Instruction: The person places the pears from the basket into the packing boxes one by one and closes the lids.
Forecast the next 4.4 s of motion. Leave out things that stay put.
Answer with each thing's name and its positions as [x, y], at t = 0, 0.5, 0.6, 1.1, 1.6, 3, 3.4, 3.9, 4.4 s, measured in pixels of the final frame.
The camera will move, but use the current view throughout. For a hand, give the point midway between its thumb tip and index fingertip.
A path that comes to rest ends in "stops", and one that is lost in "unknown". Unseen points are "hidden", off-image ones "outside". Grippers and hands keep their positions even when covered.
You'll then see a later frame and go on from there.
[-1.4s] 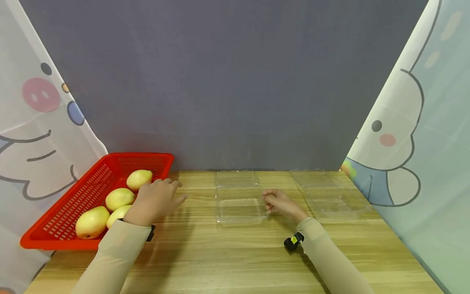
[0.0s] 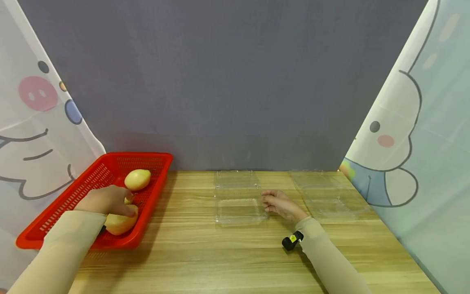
yellow pear: [121, 220] [122, 220] [121, 220] [122, 219] [123, 218] [125, 202] [128, 197] [137, 191] [149, 188]
left hand: [126, 211] [123, 215] [122, 215] [125, 219] [124, 219] [122, 205] [123, 200] [132, 195] [146, 191]

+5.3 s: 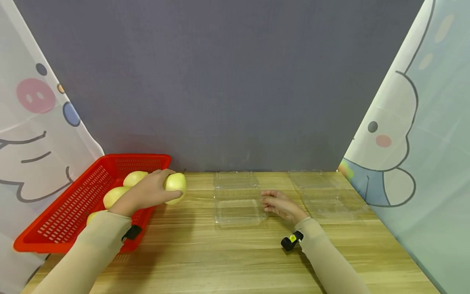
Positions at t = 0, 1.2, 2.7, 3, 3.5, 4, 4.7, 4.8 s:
yellow pear: [174, 188] [206, 196] [237, 202] [243, 203] [247, 199] [249, 201] [250, 206] [250, 206]
left hand: [174, 186] [208, 194] [241, 198] [246, 198] [251, 194] [254, 200] [255, 209] [256, 209]

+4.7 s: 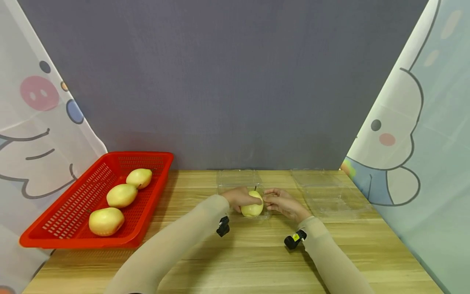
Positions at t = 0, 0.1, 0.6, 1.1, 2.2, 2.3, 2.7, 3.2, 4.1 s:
left hand: [257, 208] [258, 208] [259, 209] [258, 208] [256, 208] [255, 207] [252, 201] [247, 191] [232, 180]

